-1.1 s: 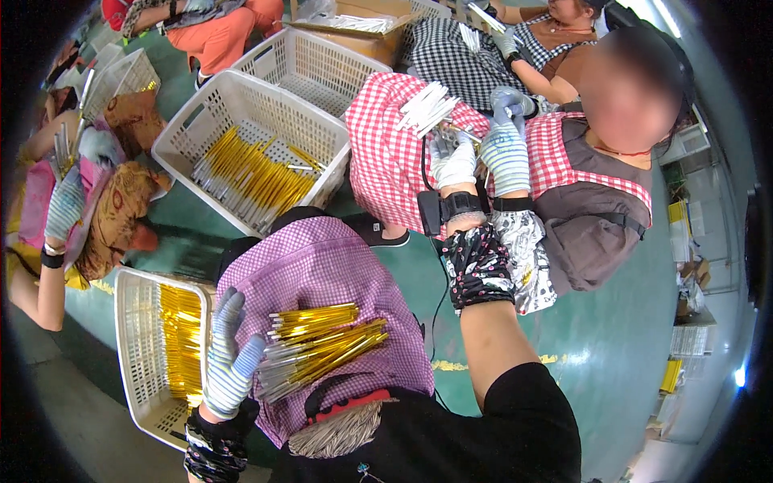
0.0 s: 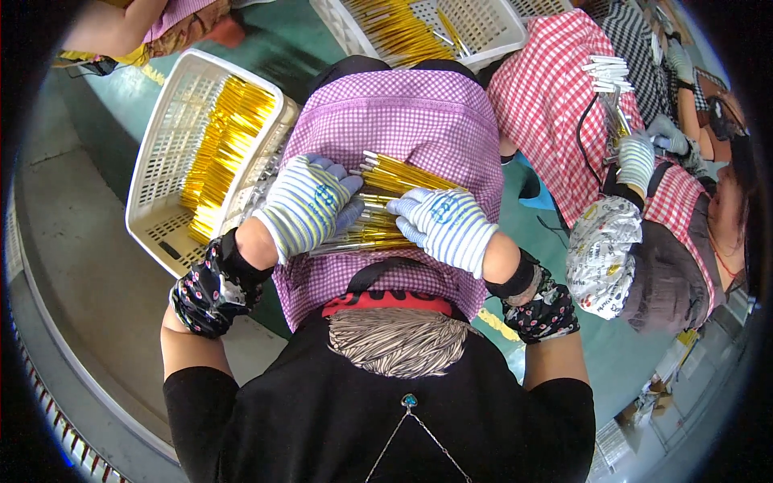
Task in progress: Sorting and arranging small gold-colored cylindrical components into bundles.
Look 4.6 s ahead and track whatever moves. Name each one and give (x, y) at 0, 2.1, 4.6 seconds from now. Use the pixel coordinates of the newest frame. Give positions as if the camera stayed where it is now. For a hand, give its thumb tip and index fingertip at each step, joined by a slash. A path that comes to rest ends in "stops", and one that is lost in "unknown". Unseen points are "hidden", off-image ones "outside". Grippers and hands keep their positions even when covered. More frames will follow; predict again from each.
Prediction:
bundle of gold brushes with silver caps: (374, 227) (400, 225) (388, 217)
left hand: (354, 205)/(354, 181) (377, 213)/(382, 194) (324, 183)/(322, 175)
right hand: (401, 223)/(398, 204) (419, 182)/(408, 153) (436, 177)/(443, 166)

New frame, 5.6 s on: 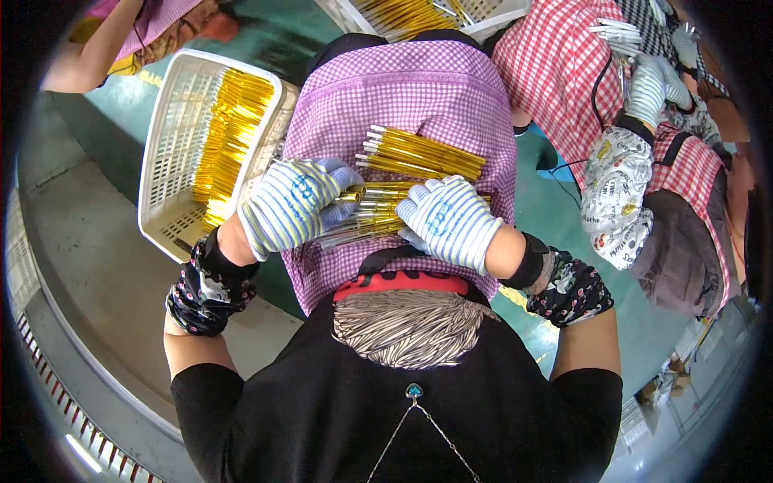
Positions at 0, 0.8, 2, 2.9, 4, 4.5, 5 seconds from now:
bunch of gold and silver tube caps: (349, 194) (358, 207) (305, 158) (319, 189) (286, 174) (336, 170) (384, 194)
gold brush with white tip: hidden hidden hidden hidden (478, 133) (414, 124) (414, 124)
bundle of gold brushes with silver caps: (380, 211) (392, 206) (402, 202) (375, 211) (402, 204) (379, 202) (389, 208)
left hand: (347, 208)/(353, 180) (370, 227)/(367, 200) (319, 182)/(316, 155) (317, 208)/(314, 184) (303, 194)/(310, 177) (351, 193)/(349, 167) (359, 192)/(374, 170)
right hand: (401, 234)/(412, 213) (415, 209)/(427, 192) (443, 153)/(450, 137) (405, 212)/(389, 196) (479, 139)/(489, 134) (403, 211)/(398, 189) (404, 202)/(405, 182)

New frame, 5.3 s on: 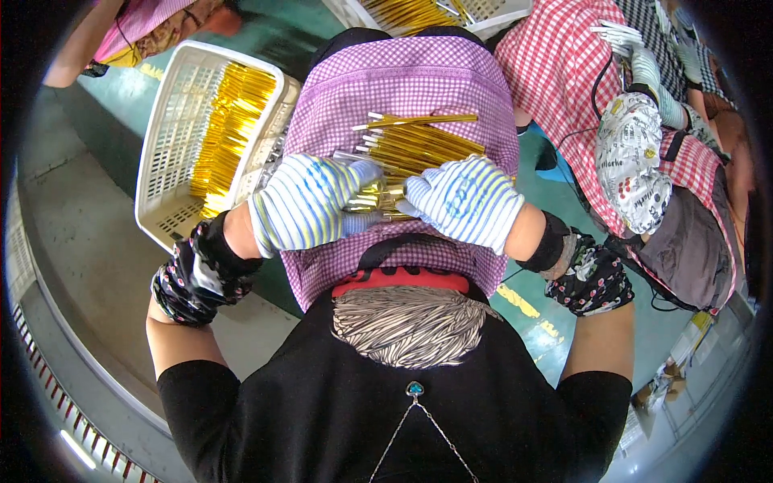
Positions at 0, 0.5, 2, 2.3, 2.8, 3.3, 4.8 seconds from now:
bunch of gold and silver tube caps: (368, 198) (382, 221) (438, 42) (639, 39) (636, 107) stops
bundle of gold brushes with silver caps: (393, 203) (401, 203) (421, 192) (421, 192) (421, 192) (421, 192) (398, 193)
left hand: (367, 211)/(374, 181) (354, 220)/(367, 193) (404, 77)/(396, 41) (386, 120)/(374, 47) (348, 176)/(363, 140) (361, 197)/(369, 163) (356, 232)/(375, 211)
right hand: (412, 201)/(419, 188) (420, 223)/(432, 215) (377, 116)/(384, 45) (596, 34)/(593, 36) (627, 80)/(620, 73) (466, 113)/(449, 95) (414, 212)/(425, 197)

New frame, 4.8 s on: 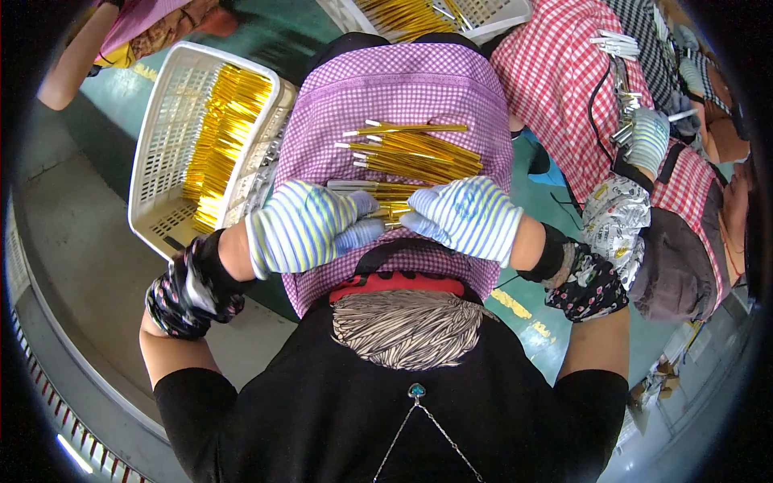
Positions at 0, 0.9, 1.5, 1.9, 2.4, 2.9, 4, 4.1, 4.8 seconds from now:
bundle of gold brushes with silver caps: (393, 203) (386, 210) (380, 217) (379, 217) (387, 210) (385, 211) (387, 215) (387, 215) (394, 213)
left hand: (352, 242)/(370, 221) (349, 203)/(353, 178) (353, 215)/(354, 197) (339, 213)/(357, 187) (354, 210)/(352, 189) (338, 218)/(355, 194) (346, 219)/(351, 196) (343, 219)/(348, 196) (365, 195)/(386, 174)
right hand: (409, 222)/(419, 206) (410, 178)/(399, 150) (401, 215)/(407, 201) (395, 213)/(407, 203) (410, 221)/(414, 206) (406, 220)/(421, 207) (423, 210)/(419, 189) (426, 224)/(423, 203) (409, 202)/(413, 188)

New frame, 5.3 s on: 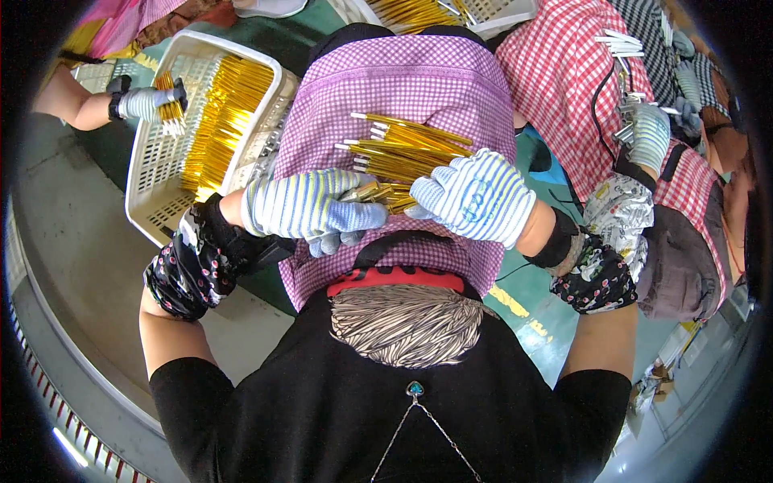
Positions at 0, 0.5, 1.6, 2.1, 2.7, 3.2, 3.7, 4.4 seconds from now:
bunch of gold and silver tube caps: (365, 193) (351, 190) (456, 84) (651, 106) (693, 137) (693, 137) hidden hidden
bundle of gold brushes with silver caps: (399, 199) (406, 199) hidden (438, 206) (438, 206) (374, 204) (381, 206) (389, 209)
left hand: (371, 222)/(378, 213) (353, 226)/(356, 225) (397, 137)/(386, 84) (353, 159)/(362, 112) (352, 210)/(359, 190) (351, 214)/(343, 188) (354, 207)/(350, 190) (325, 200)/(323, 183)
right hand: (416, 209)/(429, 188) (439, 191)/(458, 179) (371, 170)/(375, 149) (621, 65)/(613, 64) (565, 82)/(546, 64) (386, 201)/(380, 177) (396, 210)/(403, 197) (423, 184)/(428, 164)

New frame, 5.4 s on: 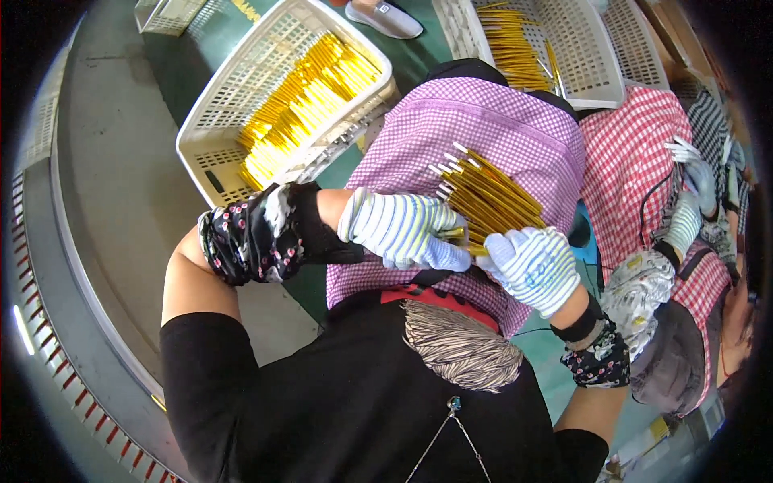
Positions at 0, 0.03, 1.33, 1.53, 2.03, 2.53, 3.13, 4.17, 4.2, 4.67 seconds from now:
bunch of gold and silver tube caps: (454, 233) (455, 236) (440, 208) (442, 222) (444, 220) (444, 224) (444, 230) (418, 137) (415, 137) (472, 157)
bundle of gold brushes with silver caps: (476, 248) (478, 250) (463, 221) (455, 236) (460, 230) (480, 228) (487, 229) (472, 219) (472, 219) hidden
left hand: (456, 261)/(457, 253) (452, 263)/(453, 260) (439, 202)/(425, 193) (442, 235)/(432, 209) (441, 242)/(440, 221) (453, 213)/(473, 202) (442, 215)/(467, 208) (444, 162)/(447, 159) (445, 161)/(448, 159) (506, 160)/(511, 165)
right hand: (479, 258)/(501, 251) (480, 261)/(502, 253) (481, 240)/(480, 209) (462, 251)/(463, 231) (456, 250)/(471, 239) (479, 231)/(479, 226) (488, 247)/(491, 240) (505, 217)/(505, 193) (503, 219)/(502, 193) (461, 209)/(500, 140)

